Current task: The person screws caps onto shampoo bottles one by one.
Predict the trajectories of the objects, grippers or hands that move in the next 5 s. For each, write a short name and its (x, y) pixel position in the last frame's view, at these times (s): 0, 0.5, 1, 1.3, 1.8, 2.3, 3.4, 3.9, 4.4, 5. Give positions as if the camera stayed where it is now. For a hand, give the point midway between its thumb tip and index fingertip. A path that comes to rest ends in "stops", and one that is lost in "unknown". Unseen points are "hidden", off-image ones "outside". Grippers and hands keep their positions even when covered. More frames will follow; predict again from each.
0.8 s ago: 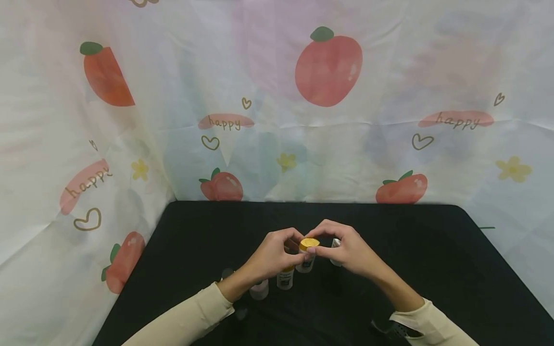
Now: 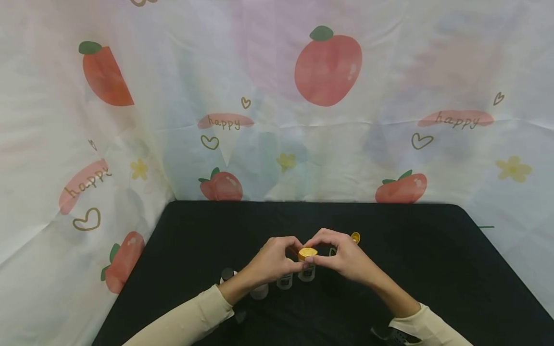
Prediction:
left hand: (318, 259) (316, 264) (319, 265) (322, 263) (334, 253) (341, 243) (348, 245) (345, 247) (343, 251) (341, 246)
right hand: (315, 253) (314, 259) (316, 258) (327, 248) (349, 229) (361, 226) (363, 240) (364, 240) (362, 240) (367, 238)

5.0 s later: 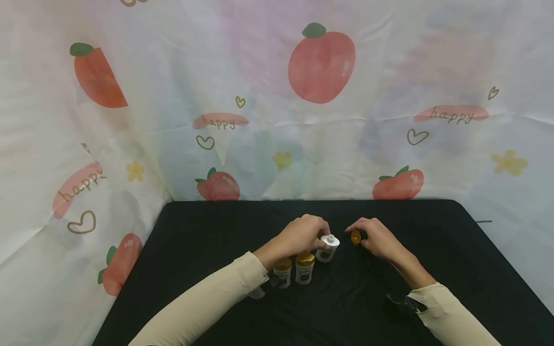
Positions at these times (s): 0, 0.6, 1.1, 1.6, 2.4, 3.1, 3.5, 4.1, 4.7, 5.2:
white shampoo bottle: (327, 248) (321, 236) (309, 220) (293, 210) (286, 206) (285, 206) (285, 208) (287, 213) (294, 219) (296, 222)
gold bottle cap: (356, 236) (353, 238) (350, 237) (347, 234) (340, 225) (332, 219) (333, 216) (328, 213) (321, 208) (317, 203)
left hand: (338, 244) (330, 230) (317, 210) (304, 197) (295, 194) (296, 205) (296, 212) (297, 216) (303, 223) (305, 225)
right hand: (364, 235) (360, 239) (359, 238) (357, 235) (349, 226) (342, 220) (343, 217) (339, 213) (331, 209) (326, 205)

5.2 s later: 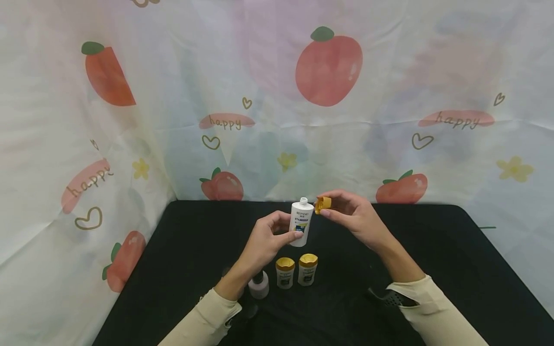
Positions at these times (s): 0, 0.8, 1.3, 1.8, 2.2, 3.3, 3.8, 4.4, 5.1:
gold bottle cap: (323, 204) (313, 197) (307, 199) (306, 202) (306, 202) (305, 204) (304, 205) (304, 206) (300, 203)
right hand: (331, 206) (324, 199) (318, 200) (316, 203) (316, 203) (316, 202) (313, 203) (316, 205) (321, 204)

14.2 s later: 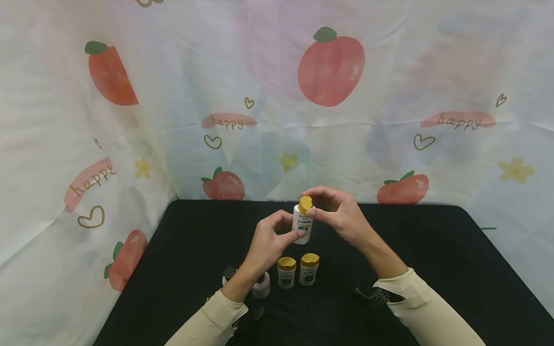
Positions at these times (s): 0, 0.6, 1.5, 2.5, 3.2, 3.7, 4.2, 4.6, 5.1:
white shampoo bottle: (302, 223) (302, 224) (300, 223) (301, 224) (302, 224) (303, 224) (305, 224) (313, 225) (325, 231)
gold bottle cap: (306, 204) (306, 205) (302, 204) (304, 205) (306, 204) (307, 205) (308, 205) (315, 207) (326, 215)
left hand: (312, 227) (313, 227) (310, 226) (312, 228) (312, 227) (313, 229) (315, 227) (323, 225) (336, 224)
right hand: (315, 204) (315, 205) (314, 203) (316, 206) (316, 204) (315, 205) (316, 205) (323, 207) (335, 215)

